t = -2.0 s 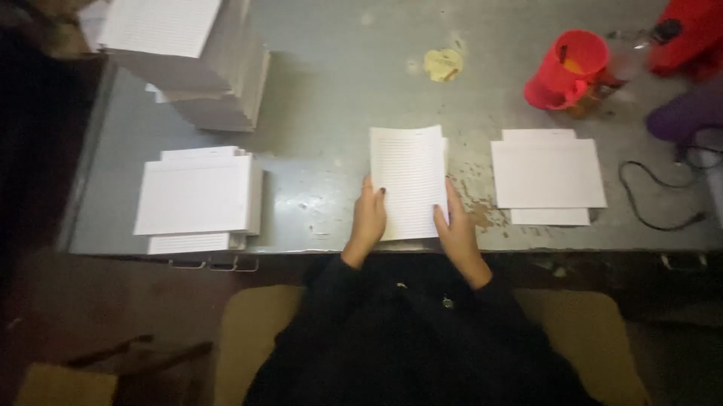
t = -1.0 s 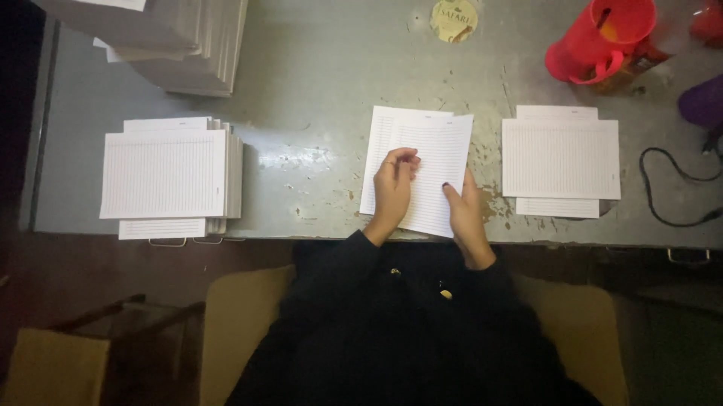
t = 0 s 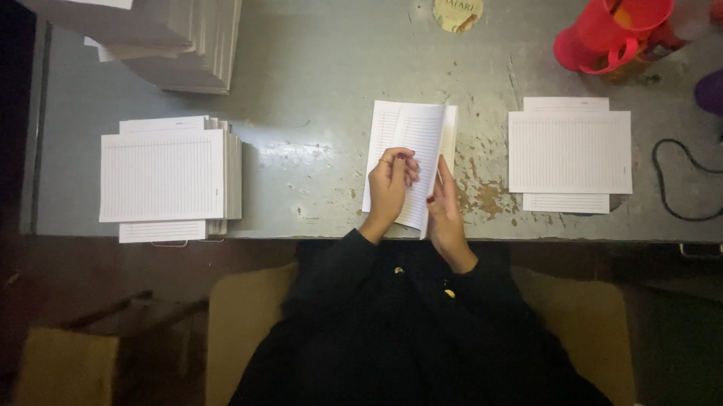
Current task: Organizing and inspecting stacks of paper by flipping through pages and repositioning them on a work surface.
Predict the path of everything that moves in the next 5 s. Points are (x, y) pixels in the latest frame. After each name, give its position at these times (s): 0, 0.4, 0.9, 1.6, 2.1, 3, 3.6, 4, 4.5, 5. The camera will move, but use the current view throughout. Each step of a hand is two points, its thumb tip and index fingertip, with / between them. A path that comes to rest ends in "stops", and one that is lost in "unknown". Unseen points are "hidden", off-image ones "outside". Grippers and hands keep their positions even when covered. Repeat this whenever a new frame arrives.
bundle of lined paper sheets: (423, 167) (414, 159) (424, 150) (428, 153) (429, 153) (434, 154) stops
left hand: (398, 156)/(412, 156) (413, 168)/(421, 154) (436, 186)/(433, 160) (435, 188)/(432, 165) (433, 185)/(432, 162) (436, 182)/(436, 165) (434, 176)/(435, 162) (421, 163)/(418, 133) (436, 181)/(436, 161) (434, 176)/(437, 159)
right hand: (422, 200)/(444, 160) (413, 206)/(440, 154) (422, 207)/(447, 161) (426, 211)/(447, 166) (427, 212)/(446, 166) (430, 209)/(447, 168) stops

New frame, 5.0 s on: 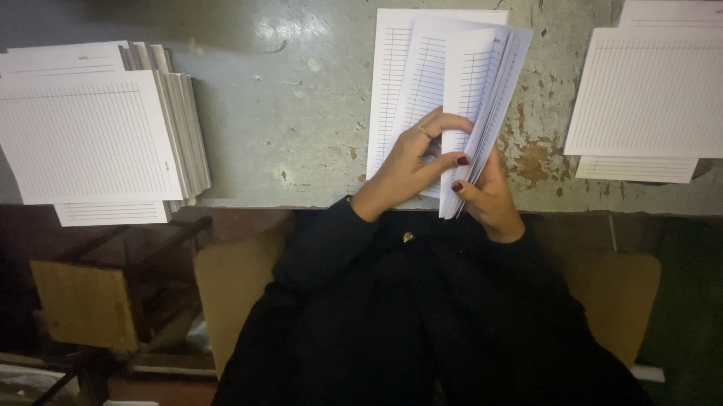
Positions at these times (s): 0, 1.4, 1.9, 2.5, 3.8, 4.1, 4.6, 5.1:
left hand: (469, 157)/(475, 129) (466, 160)/(474, 135) (467, 159)/(475, 135) (451, 148)/(465, 108) (443, 148)/(474, 125) (467, 164)/(476, 133) stops

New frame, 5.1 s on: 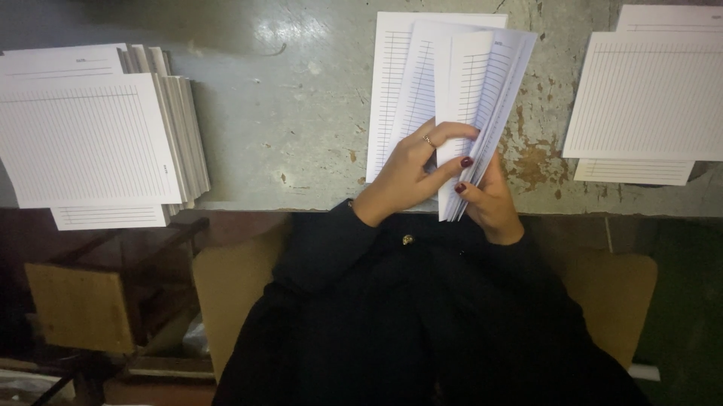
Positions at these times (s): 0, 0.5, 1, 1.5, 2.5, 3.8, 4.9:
left hand: (465, 162)/(476, 133) (465, 165)/(477, 144) (468, 162)/(480, 141) (468, 160)/(479, 140) (470, 168)/(475, 150) (470, 166)/(478, 148) (449, 159)/(464, 127)

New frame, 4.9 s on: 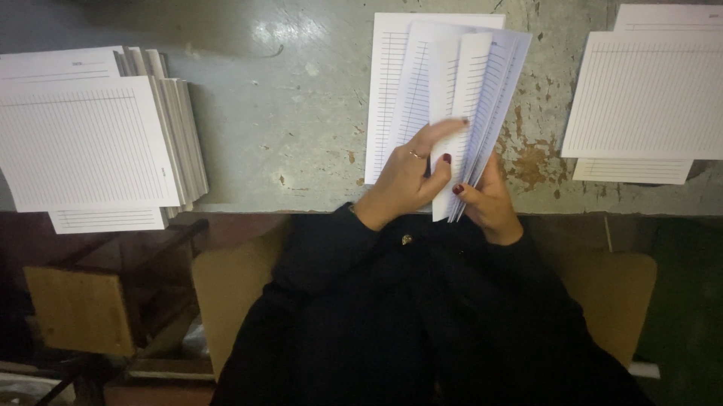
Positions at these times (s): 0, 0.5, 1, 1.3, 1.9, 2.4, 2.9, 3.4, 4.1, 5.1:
bundle of lined paper sheets: (467, 112) (466, 112) (466, 112) (466, 112) (467, 111) (466, 111) (467, 112) (453, 114) (422, 131) (389, 104)
left hand: (447, 160)/(462, 128) (468, 170)/(473, 155) (468, 167)/(474, 153) (467, 167)/(474, 153) (464, 166)/(475, 154) (455, 164)/(470, 150) (465, 167)/(474, 154) (448, 157)/(452, 157) (390, 162)/(313, 111) (370, 176)/(359, 172)
right hand: (455, 187)/(477, 131) (457, 184)/(482, 128) (459, 186)/(481, 129) (458, 185)/(480, 126) (458, 184)/(481, 126) (457, 186)/(480, 127) (457, 184)/(482, 126) (469, 188)/(482, 139) (466, 175)/(475, 148) (475, 186)/(494, 162)

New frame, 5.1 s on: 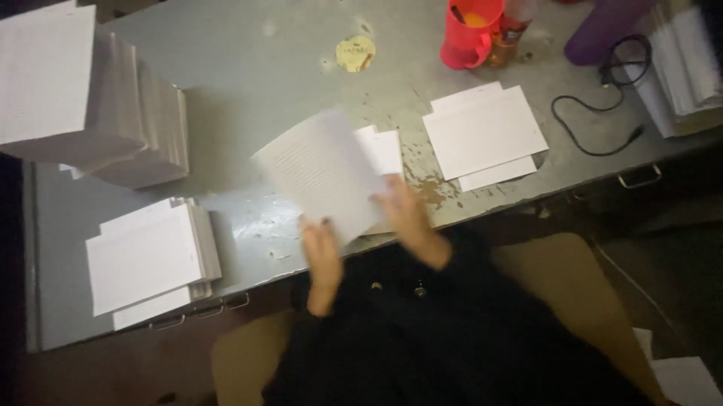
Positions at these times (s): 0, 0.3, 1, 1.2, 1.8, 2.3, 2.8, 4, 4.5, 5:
bundle of lined paper sheets: (323, 178) (469, 136) (479, 130) stops
bundle of lined paper sheets: (355, 192) (355, 192) (355, 192) (363, 188) (362, 182) (361, 181) (359, 182) (368, 178) stops
left hand: (325, 224)/(319, 226) (463, 159)/(445, 158) (452, 156)/(432, 129) (365, 182)/(357, 161) (347, 200)/(311, 176) (332, 197)/(300, 179) (336, 205)/(307, 177) (326, 194)/(321, 184) (315, 200)/(313, 187) (324, 201)/(315, 183)
right hand: (377, 195)/(382, 179) (496, 156)/(514, 134) (489, 156)/(498, 137) (416, 193)/(420, 179) (375, 198)/(387, 176) (371, 200)/(380, 175) (367, 208)/(380, 174) (383, 186)/(385, 173) (383, 187)/(378, 172) (386, 189)/(382, 183)

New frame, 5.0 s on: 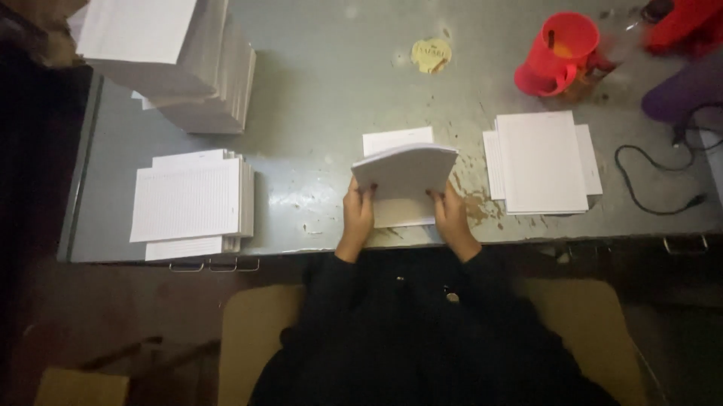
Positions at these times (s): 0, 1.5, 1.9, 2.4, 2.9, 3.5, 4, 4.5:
bundle of lined paper sheets: (404, 180) (409, 179) (400, 164) (414, 175) (427, 171) (416, 182) (407, 178) (407, 180)
left hand: (373, 185)/(369, 166) (373, 185)/(381, 174) (378, 180)/(373, 162) (401, 178)/(407, 165) (375, 190)/(369, 168) (377, 180)/(382, 168) (400, 175)/(408, 188) (401, 177)/(413, 182)
right hand: (434, 191)/(431, 184) (436, 189)/(432, 181) (423, 187)/(426, 190) (428, 204)/(432, 171) (444, 199)/(460, 165) (445, 210)/(453, 175) (442, 175)/(446, 173) (425, 195)/(431, 176)

